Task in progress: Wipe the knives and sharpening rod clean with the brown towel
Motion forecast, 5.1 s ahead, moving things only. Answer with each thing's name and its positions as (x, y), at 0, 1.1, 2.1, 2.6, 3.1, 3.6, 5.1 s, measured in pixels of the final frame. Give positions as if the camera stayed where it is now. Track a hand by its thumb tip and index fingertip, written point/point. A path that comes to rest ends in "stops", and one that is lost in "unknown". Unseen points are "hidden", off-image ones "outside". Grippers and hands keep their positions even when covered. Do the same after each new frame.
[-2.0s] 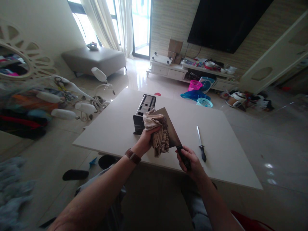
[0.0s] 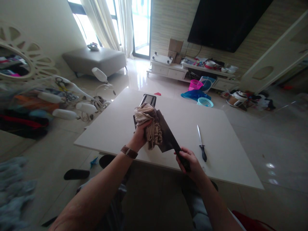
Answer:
steel cleaver with black handle: (167, 136) (173, 128) (172, 128) (172, 128) (169, 136) (171, 134) (172, 130)
folded brown towel: (150, 126) (163, 136) (164, 139) (163, 137) (154, 128) (159, 133) (163, 138)
left hand: (153, 121)/(153, 118) (166, 130)/(165, 125) (168, 134)/(166, 127) (167, 131)/(165, 126) (156, 123)/(155, 120) (162, 128)/(160, 123) (166, 132)/(164, 126)

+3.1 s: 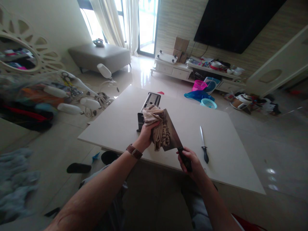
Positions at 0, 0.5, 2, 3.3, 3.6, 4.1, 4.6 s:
steel cleaver with black handle: (173, 135) (174, 133) (176, 129) (178, 128) (177, 129) (174, 131) (175, 131)
folded brown towel: (158, 126) (163, 131) (166, 137) (166, 133) (166, 135) (154, 124) (157, 127)
left hand: (161, 122)/(159, 118) (166, 126)/(164, 121) (170, 131)/(168, 125) (166, 126)/(167, 124) (169, 129)/(166, 124) (155, 118)/(152, 114) (158, 120)/(156, 117)
right hand: (182, 150)/(178, 153) (182, 149)/(178, 152) (185, 145)/(179, 149) (179, 148)/(182, 146) (175, 150)/(176, 150) (176, 151)/(177, 146) (176, 150)/(178, 148)

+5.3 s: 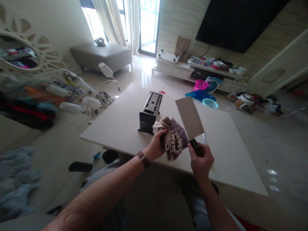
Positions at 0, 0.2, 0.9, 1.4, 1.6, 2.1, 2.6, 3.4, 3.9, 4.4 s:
steel cleaver with black handle: (192, 124) (201, 125) (206, 127) (195, 128) (191, 129) (184, 126) (187, 123) (180, 119) (162, 93) hidden
folded brown towel: (173, 137) (176, 142) (182, 144) (184, 147) (175, 145) stops
left hand: (169, 129)/(173, 129) (168, 131)/(178, 134) (176, 136)/(183, 140) (184, 141)/(184, 139) (193, 144)/(193, 145) (191, 155)/(189, 142) (192, 149)/(192, 137) (186, 162)/(189, 142) (140, 128)/(142, 117) (135, 127)/(134, 112)
right hand: (190, 145)/(195, 144) (198, 141)/(202, 142) (207, 141)/(209, 143) (201, 144)/(203, 145) (196, 143)/(196, 144) (189, 141)/(189, 141) (186, 142)/(187, 137) (187, 139)/(184, 139) (175, 84)/(176, 84) unknown

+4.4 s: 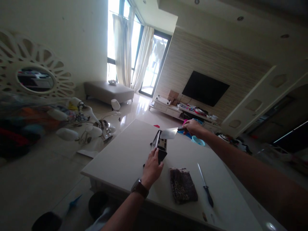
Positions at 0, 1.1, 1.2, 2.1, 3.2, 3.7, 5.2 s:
sharpening rod with black handle: (205, 185) (205, 185) (205, 185) (206, 180) (183, 169) (166, 160) (180, 129)
left hand: (160, 162)/(158, 149) (163, 164)/(159, 148) (163, 164)/(160, 148) (178, 167)/(179, 158) (183, 170)/(184, 169) (170, 158)/(170, 154) (188, 126)/(187, 126)

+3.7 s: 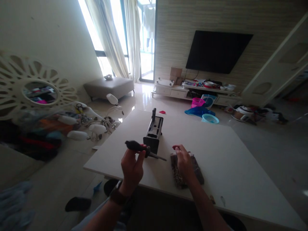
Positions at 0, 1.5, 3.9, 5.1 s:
sharpening rod with black handle: (147, 151) (169, 111) (200, 120) (200, 120)
black and steel knife holder: (154, 136) (154, 136) (152, 134) (192, 129)
left hand: (143, 151)/(142, 146) (170, 104)/(168, 104) (153, 140)/(145, 131) (188, 127)/(185, 119)
right hand: (177, 148)/(172, 148) (179, 179)/(176, 175) (182, 191)/(176, 186) (186, 190)/(183, 186)

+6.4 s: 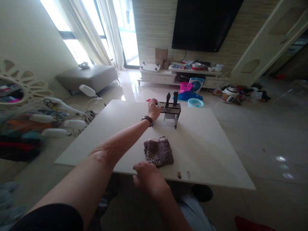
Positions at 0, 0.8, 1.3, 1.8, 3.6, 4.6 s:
folded brown towel: (158, 151) (158, 151) (158, 151) (158, 151) (153, 153) (140, 140)
sharpening rod with black handle: (167, 104) (166, 99) (167, 89) hidden (134, 140) (141, 138)
left hand: (159, 107)/(158, 102) (169, 97)/(172, 91) (168, 78)/(172, 76) unknown
right hand: (134, 177)/(134, 174) (139, 179)/(137, 174) (135, 178)/(133, 174) (148, 173)/(147, 171) (156, 154)/(159, 152) (135, 139)/(139, 137)

